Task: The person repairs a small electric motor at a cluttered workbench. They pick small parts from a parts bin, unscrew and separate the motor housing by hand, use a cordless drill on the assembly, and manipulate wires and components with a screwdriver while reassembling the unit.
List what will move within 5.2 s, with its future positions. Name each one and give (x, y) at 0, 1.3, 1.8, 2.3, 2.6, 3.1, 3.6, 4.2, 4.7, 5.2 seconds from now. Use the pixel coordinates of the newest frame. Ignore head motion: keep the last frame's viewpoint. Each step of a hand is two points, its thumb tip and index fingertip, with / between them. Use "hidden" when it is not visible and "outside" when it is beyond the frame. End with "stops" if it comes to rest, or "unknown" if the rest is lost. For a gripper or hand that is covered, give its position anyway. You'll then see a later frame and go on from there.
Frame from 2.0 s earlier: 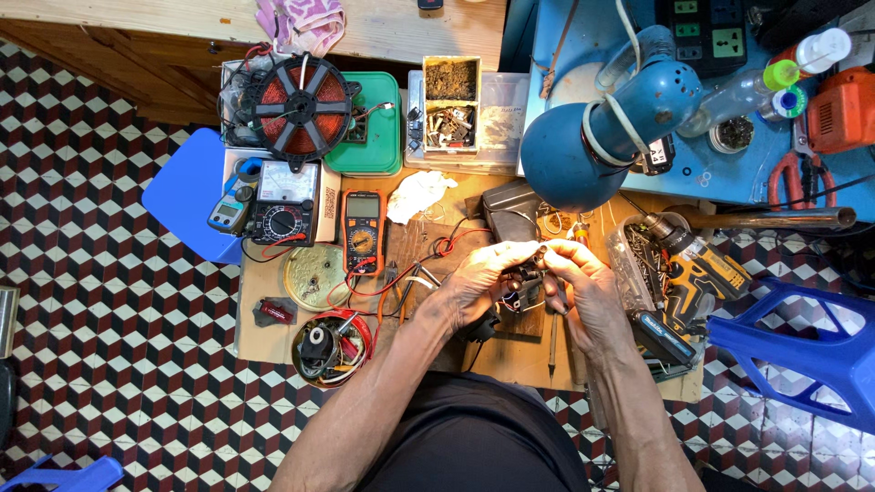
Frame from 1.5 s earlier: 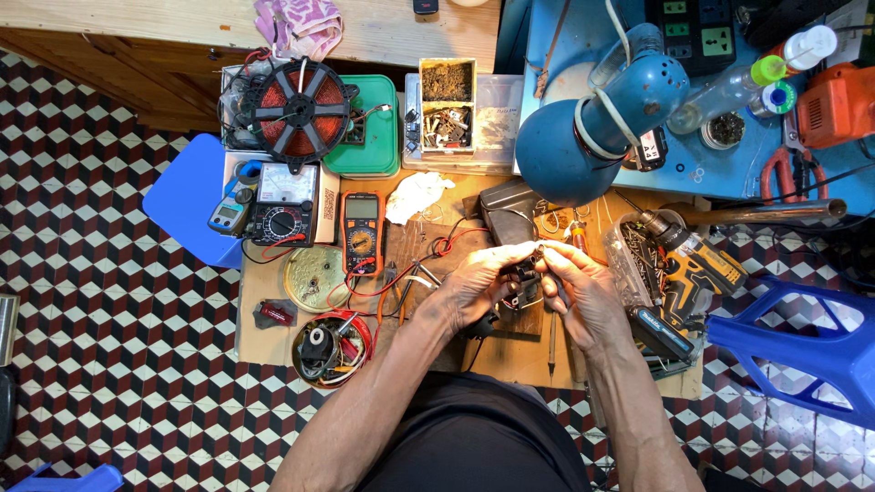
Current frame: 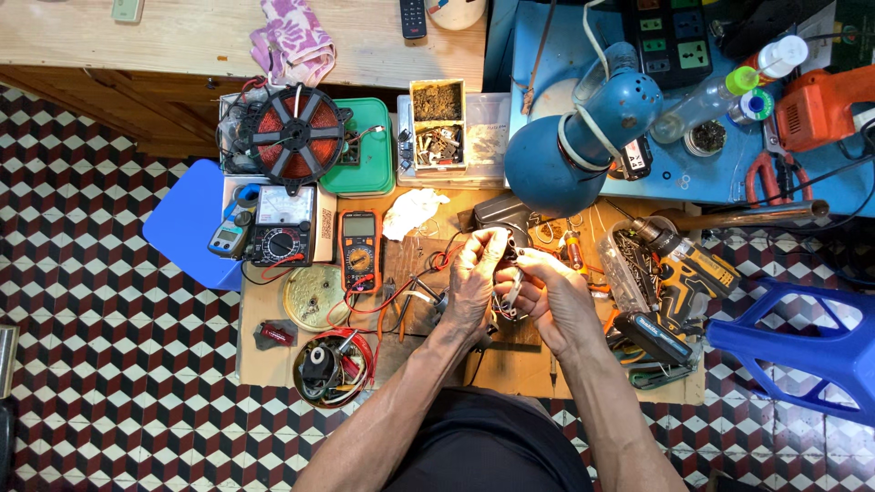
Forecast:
black plastic gear housing with metal link arm: (513, 260) (556, 275) (567, 299) (560, 353) (550, 332) (508, 297) (504, 280) (523, 257) (527, 253) (514, 260)
small dark screw: hidden (485, 266) hidden hidden hidden (377, 291) (419, 273) (467, 254) (471, 255) hidden
left hand: (499, 238)/(505, 237) (481, 241)/(503, 239) (375, 287)/(386, 291) (421, 304)/(430, 303) (400, 310)/(407, 298) (364, 269)/(391, 259) (435, 251)/(448, 243) (474, 229)/(487, 227) (472, 226)/(491, 227) (494, 244)/(499, 250)
right hand: (526, 262)/(517, 253) (574, 276)/(567, 263) (583, 303)/(579, 288) (582, 360)/(576, 344) (572, 341)/(566, 326) (525, 301)/(519, 286) (517, 283)/(513, 268) (538, 260)/(533, 249) (544, 255)/(537, 244) (529, 259)/(520, 248)

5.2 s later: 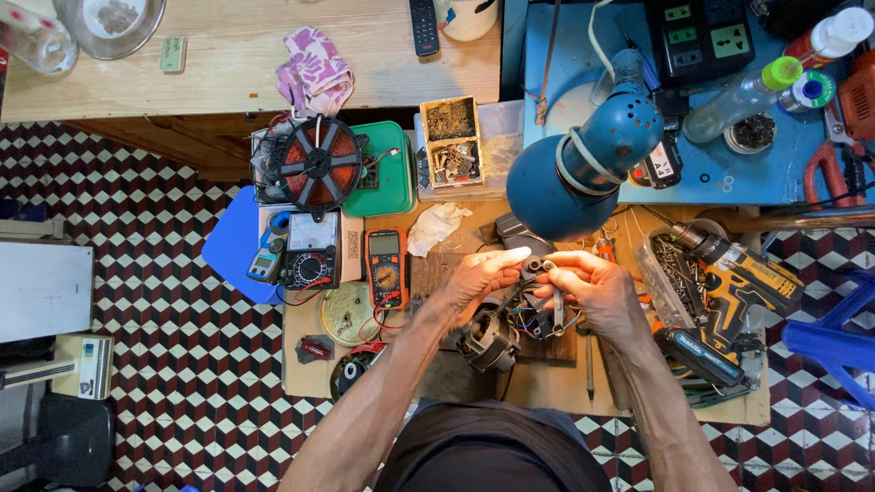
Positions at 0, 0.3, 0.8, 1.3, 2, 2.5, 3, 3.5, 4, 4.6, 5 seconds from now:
black plastic gear housing with metal link arm: (540, 271) (536, 279) (539, 276) (530, 272) (516, 257) (525, 258) (534, 262) (535, 260) (555, 259) (562, 263) (559, 276)
left hand: (518, 255)/(525, 260) (528, 270)/(537, 272) (532, 270)/(538, 269) (516, 260)/(526, 260) (500, 254)/(511, 251) (511, 253)/(523, 251) (521, 257)/(531, 251) (520, 257)/(532, 248) (537, 264)/(550, 257) (543, 265)/(553, 259) (546, 273)/(553, 263)
right hand: (554, 271)/(545, 259) (550, 278)/(537, 267) (549, 273)/(543, 271) (548, 258)/(557, 244) (514, 278)/(521, 272) (527, 285)/(531, 281) (532, 285)/(538, 281) (531, 287)/(539, 274) (539, 284)/(547, 280) (561, 293)/(560, 288) (568, 278)/(565, 271)

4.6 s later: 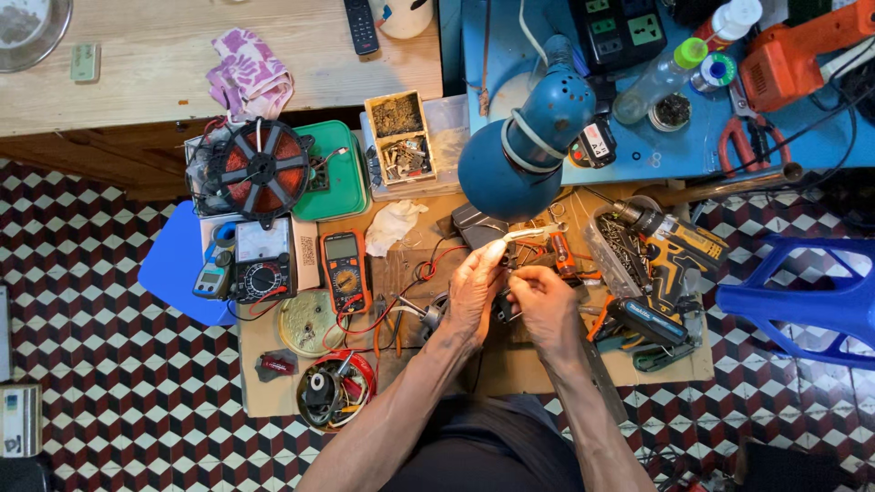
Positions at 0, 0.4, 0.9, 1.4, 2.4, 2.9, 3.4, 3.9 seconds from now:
black plastic gear housing with metal link arm: (513, 247) (510, 259) (510, 258) (510, 262) (502, 263) stops
right hand: (514, 276)/(513, 272) (519, 260)/(515, 254) (517, 256)/(517, 251) (515, 256)/(516, 250) (509, 257)/(506, 248) (506, 254)/(507, 252) (507, 254)/(511, 254) (511, 256)/(516, 255)

